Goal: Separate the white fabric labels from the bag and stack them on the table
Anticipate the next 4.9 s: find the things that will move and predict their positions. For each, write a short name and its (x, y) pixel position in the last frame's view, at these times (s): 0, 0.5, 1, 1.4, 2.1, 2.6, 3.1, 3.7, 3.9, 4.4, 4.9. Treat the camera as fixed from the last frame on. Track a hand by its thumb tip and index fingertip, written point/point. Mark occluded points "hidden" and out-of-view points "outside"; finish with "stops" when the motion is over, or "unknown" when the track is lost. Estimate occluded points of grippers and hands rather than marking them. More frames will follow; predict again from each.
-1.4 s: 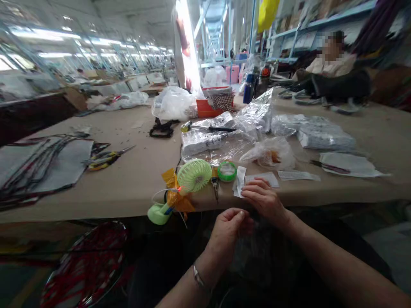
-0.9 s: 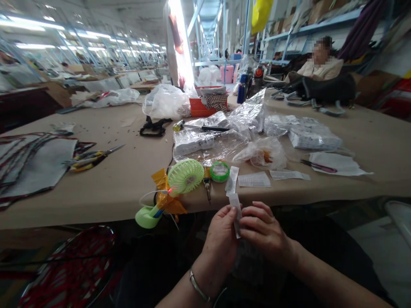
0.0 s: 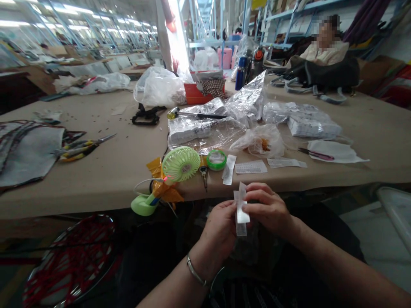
white fabric label: (242, 204) (240, 212) (243, 218) (242, 218) hidden hidden hidden hidden hidden hidden hidden
white fabric label: (286, 163) (286, 163) (286, 162) (289, 170) (232, 222) (227, 222) (232, 237) (228, 247) (225, 244) (217, 239) (208, 222)
left hand: (244, 205)/(246, 203) (246, 203)/(246, 203) (245, 209)/(242, 208) (244, 207)/(241, 207) (237, 210)/(234, 208) (236, 209)/(237, 208) (238, 216)/(245, 224) (241, 229)/(244, 234) (238, 226)/(240, 238) (230, 222)/(233, 231) (220, 216)/(223, 230)
right hand: (249, 207)/(245, 209) (244, 219)/(242, 223) (277, 179)/(279, 165) (291, 178)/(287, 178) (241, 224)/(239, 227) (239, 230)/(234, 226) (230, 213)/(234, 214) (236, 233)/(230, 227) (230, 231)/(220, 217) (228, 221)/(221, 208) (217, 210)/(219, 213)

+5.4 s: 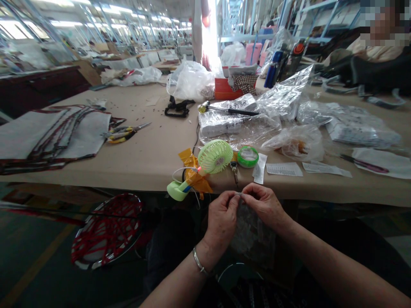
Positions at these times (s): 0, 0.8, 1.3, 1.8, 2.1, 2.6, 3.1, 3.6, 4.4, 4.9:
white fabric label: (259, 168) (259, 168) (259, 168) (260, 168) (263, 186) (261, 211) (272, 227) hidden hidden hidden
white fabric label: (284, 169) (284, 169) (284, 169) (284, 169) (284, 169) (283, 168) (273, 205) (269, 218) (271, 219) hidden
white fabric label: (326, 169) (326, 169) (326, 169) (326, 169) (326, 169) (326, 169) (326, 169) (326, 169) (324, 174) (271, 215)
left hand: (239, 197)/(243, 198) (236, 190)/(241, 193) (237, 195)/(240, 198) (237, 209)/(241, 208) (258, 193)/(263, 196) (262, 199)/(262, 200) (276, 199)/(276, 200) (279, 203)/(278, 203) (275, 206)/(273, 208) (281, 207)/(280, 208)
right hand: (242, 195)/(243, 199) (241, 190)/(240, 193) (244, 198)/(242, 198) (264, 184)/(259, 181) (270, 205)/(266, 204) (278, 184)/(276, 172) (280, 214)/(275, 215) (282, 219)/(274, 216) (327, 184)/(323, 184) (279, 227)/(275, 229)

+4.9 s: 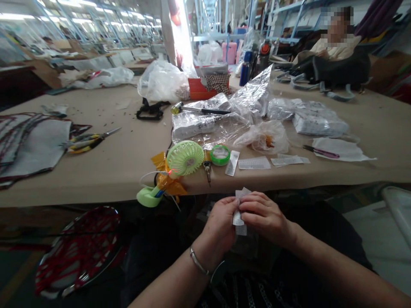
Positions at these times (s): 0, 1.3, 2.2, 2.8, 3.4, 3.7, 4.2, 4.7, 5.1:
white fabric label: (240, 210) (237, 220) (236, 230) (229, 225) (218, 207) (211, 196) (210, 191) (209, 188) (212, 198)
left hand: (248, 201)/(248, 202) (240, 203)/(246, 208) (244, 215)/(248, 221) (236, 210)/(239, 216) (224, 205)/(228, 214) (211, 198)/(216, 197) (208, 191)/(214, 194) (207, 188)/(212, 193) (209, 200)/(213, 203)
right hand: (247, 220)/(243, 223) (239, 201)/(241, 204) (240, 219)/(232, 212) (235, 211)/(229, 202) (220, 201)/(223, 204) (214, 194)/(216, 197) (213, 190)/(215, 193) (213, 187)/(214, 190) (224, 192)/(222, 188)

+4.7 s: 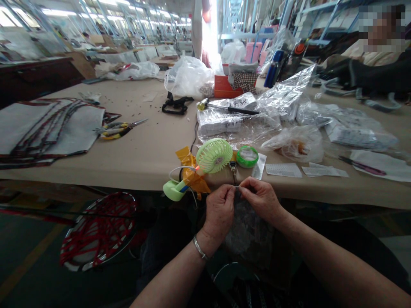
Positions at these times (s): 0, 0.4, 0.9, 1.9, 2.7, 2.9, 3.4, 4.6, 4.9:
white fabric label: (236, 189) (238, 200) hidden hidden hidden hidden hidden hidden hidden
white fabric label: (259, 166) (259, 166) (261, 169) (265, 209) (276, 218) (277, 220) (274, 221) hidden hidden
white fabric label: (284, 170) (284, 170) (284, 170) (285, 177) (269, 214) (270, 216) (267, 218) hidden hidden
white fabric label: hidden (325, 170) (325, 170) (325, 170) (325, 170) (326, 169) (333, 173) (265, 215) (264, 217)
left hand: (234, 189)/(239, 194) (235, 201)/(238, 205) (247, 207)/(250, 213) (267, 198)/(269, 201) (277, 202)/(277, 205) (275, 205)/(276, 208) (273, 207)/(273, 209) stops
right hand: (240, 188)/(240, 191) (253, 195)/(250, 190) (265, 185)/(261, 184) (290, 186)/(283, 186) (299, 199)/(296, 183) (313, 185)/(318, 170) (331, 186)/(325, 184) (272, 224)/(266, 224) (272, 228)/(265, 224)

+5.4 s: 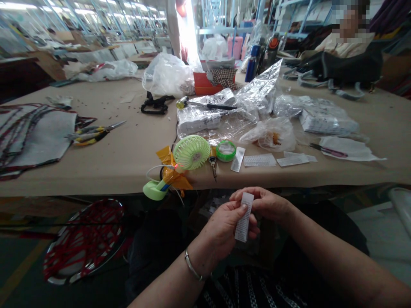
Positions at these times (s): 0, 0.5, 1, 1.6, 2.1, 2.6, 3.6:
white fabric label: (244, 217) (237, 217) (230, 217) (215, 194) (214, 187) (214, 184) hidden
left hand: (250, 205)/(254, 210) (244, 204)/(247, 210) (237, 201)/(240, 208) (219, 196)/(224, 196) (215, 187)/(219, 190) (213, 184)/(218, 188) (210, 208)/(215, 203)
right hand: (250, 208)/(237, 201) (243, 202)/(234, 189) (236, 198)/(233, 195) (220, 192)/(222, 195) (219, 186)/(220, 189) (219, 184)/(219, 187) (228, 159)/(225, 149)

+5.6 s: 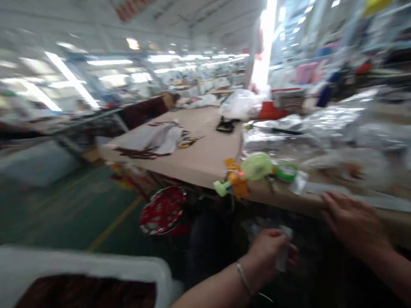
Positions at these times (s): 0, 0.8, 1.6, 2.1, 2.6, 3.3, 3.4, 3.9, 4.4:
white fabric label: (283, 248) (301, 226) hidden hidden hidden hidden hidden hidden hidden
white fabric label: (324, 190) (323, 204) (310, 225) (311, 231) (315, 239) hidden hidden hidden hidden
white fabric label: hidden (391, 196) (391, 196) (387, 203) (319, 222) (297, 220) (298, 220) (299, 230) (289, 223)
left hand: (290, 235)/(289, 241) (307, 217)/(312, 220) (317, 217)/(313, 219) (315, 223)/(312, 225) (322, 219)/(320, 221) (307, 212)/(303, 216) (303, 212)/(304, 215) (307, 221)/(311, 228) (296, 214)/(299, 222)
right hand: (287, 207)/(278, 197) (328, 214)/(321, 211) (335, 228)/(325, 215) (382, 217)/(371, 207) (325, 237)/(317, 233) (301, 238)/(294, 230) (307, 232)/(305, 221) (308, 225)/(294, 218) (297, 219)/(290, 207)

